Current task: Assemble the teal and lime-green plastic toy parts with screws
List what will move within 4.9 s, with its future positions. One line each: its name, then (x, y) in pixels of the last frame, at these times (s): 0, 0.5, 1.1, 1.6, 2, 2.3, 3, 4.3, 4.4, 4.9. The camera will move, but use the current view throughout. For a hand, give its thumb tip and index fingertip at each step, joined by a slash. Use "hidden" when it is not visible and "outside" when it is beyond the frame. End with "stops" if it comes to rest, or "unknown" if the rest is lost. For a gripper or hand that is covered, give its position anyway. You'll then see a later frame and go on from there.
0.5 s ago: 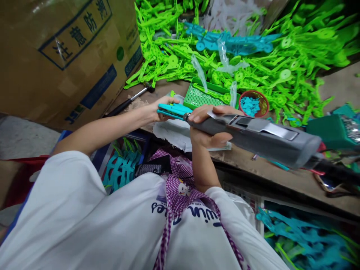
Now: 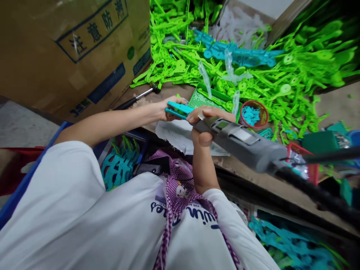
gray electric screwdriver: (267, 129) (277, 111) (233, 69) (233, 61) (234, 62) (236, 63) (256, 73) (202, 95) (233, 87) (237, 65)
teal toy bow with lime-green arms: (214, 129) (211, 135) (208, 142) (209, 141) (210, 139) (210, 140) (208, 140) (205, 138) (207, 139) (211, 141)

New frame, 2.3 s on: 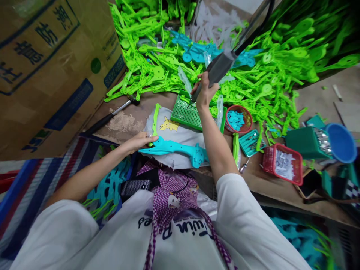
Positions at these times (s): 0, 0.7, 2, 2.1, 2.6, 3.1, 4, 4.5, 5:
gray electric screwdriver: (214, 73) (233, 95) (179, 117) (211, 110) (216, 76) (216, 73) (241, 74) (173, 127) (160, 131)
left hand: (163, 140)/(159, 140) (163, 139)/(157, 141) (160, 140)/(154, 143) (155, 139)/(155, 142) (148, 147)/(147, 146) stops
right hand: (202, 73)/(196, 80) (217, 99)/(196, 98) (162, 126)/(159, 125) (198, 114)/(183, 109) (207, 73)/(197, 82) (204, 72)/(196, 82) (234, 73)/(214, 77) (158, 140)/(147, 130) (137, 146)/(145, 142)

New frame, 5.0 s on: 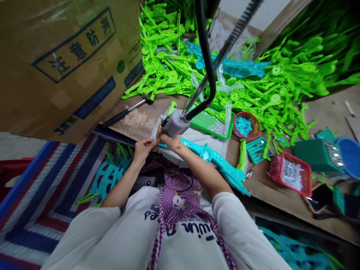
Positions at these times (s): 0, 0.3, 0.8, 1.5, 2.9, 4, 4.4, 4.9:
gray electric screwdriver: (174, 124) (216, 112) (236, 82) (242, 82) (207, 115) (235, 75) (233, 119) (220, 121)
teal toy bow with lime-green arms: (205, 154) (205, 153) (205, 154) (205, 154) (201, 151) (198, 153) (194, 153) (193, 151)
left hand: (160, 140)/(157, 141) (159, 141)/(156, 140) (158, 141)/(155, 140) (157, 143)/(150, 136) (183, 149)/(179, 142) (182, 151)/(183, 145) (179, 147)/(180, 142) (178, 147)/(178, 142)
right hand: (153, 135)/(159, 135) (197, 112)/(184, 111) (228, 78)/(216, 85) (234, 81)/(220, 80) (196, 118)/(188, 120) (226, 72)/(213, 76) (219, 127)/(202, 122) unknown

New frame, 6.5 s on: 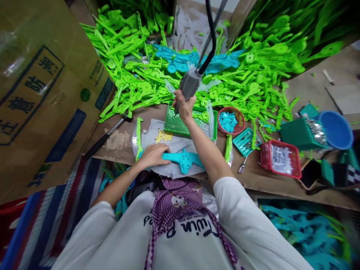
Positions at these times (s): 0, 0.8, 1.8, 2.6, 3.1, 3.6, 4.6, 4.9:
gray electric screwdriver: (188, 87) (259, 147) (286, 163) (315, 139) (249, 108) (182, 80) stops
teal toy bow with lime-green arms: (185, 160) (185, 160) (185, 159) (185, 159) (187, 159) (187, 159) (181, 156) (179, 156)
left hand: (169, 161)/(169, 155) (169, 161)/(168, 154) (171, 160)/(168, 153) (171, 160)/(168, 153) (192, 159)/(186, 131) unknown
right hand: (176, 89)/(173, 95) (233, 159)/(210, 143) (245, 163)/(225, 151) (268, 128)/(242, 119) (223, 120)/(217, 110) (239, 145)/(235, 150) (231, 141)/(230, 144) (237, 144)/(235, 148)

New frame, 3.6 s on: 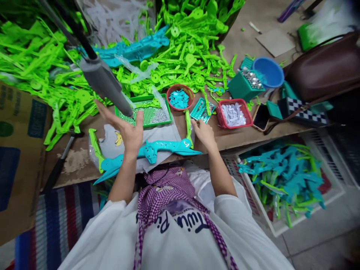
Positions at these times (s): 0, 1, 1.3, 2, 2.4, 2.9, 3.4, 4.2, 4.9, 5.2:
gray electric screwdriver: (107, 86) (107, 86) (107, 86) (107, 86) (107, 86) (107, 86) (107, 86) (151, 77) (158, 79) (158, 79)
teal toy bow with lime-green arms: (151, 151) (147, 152) (145, 152) (147, 156) (145, 154) (145, 154) (146, 158) stops
right hand: (192, 120)/(195, 125) (186, 119)/(189, 122) (192, 119)/(194, 123) (195, 116)/(194, 121) (187, 148)/(193, 155) (193, 145)/(195, 149) (146, 94)/(148, 68) (124, 80)/(133, 78) (143, 75)/(143, 85) (143, 75)/(143, 84)

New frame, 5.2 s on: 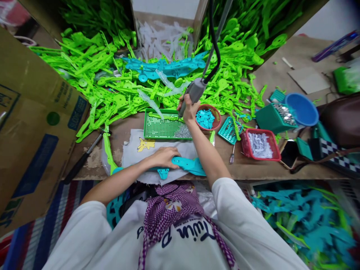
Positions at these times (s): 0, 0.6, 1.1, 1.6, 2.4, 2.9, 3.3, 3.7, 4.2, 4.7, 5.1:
gray electric screwdriver: (192, 95) (252, 142) (239, 157) (232, 155) (193, 95) (215, 91) (263, 174) (251, 173) (244, 174) (216, 138) (194, 109)
left hand: (178, 168)/(181, 159) (178, 167)/(181, 159) (179, 167)/(182, 158) (179, 167)/(181, 159) (179, 167)/(181, 159) (178, 167)/(181, 159) (179, 167)/(182, 158) (180, 166)/(182, 158) (180, 167)/(182, 159) (176, 170)/(179, 159) (112, 168)/(101, 160)
right hand: (185, 92)/(179, 99) (257, 146)/(218, 136) (231, 166)/(206, 151) (228, 164)/(212, 155) (188, 95)/(178, 100) (212, 96)/(196, 95) (256, 183)/(227, 166) (243, 179)/(223, 166) (236, 183)/(219, 169) unknown

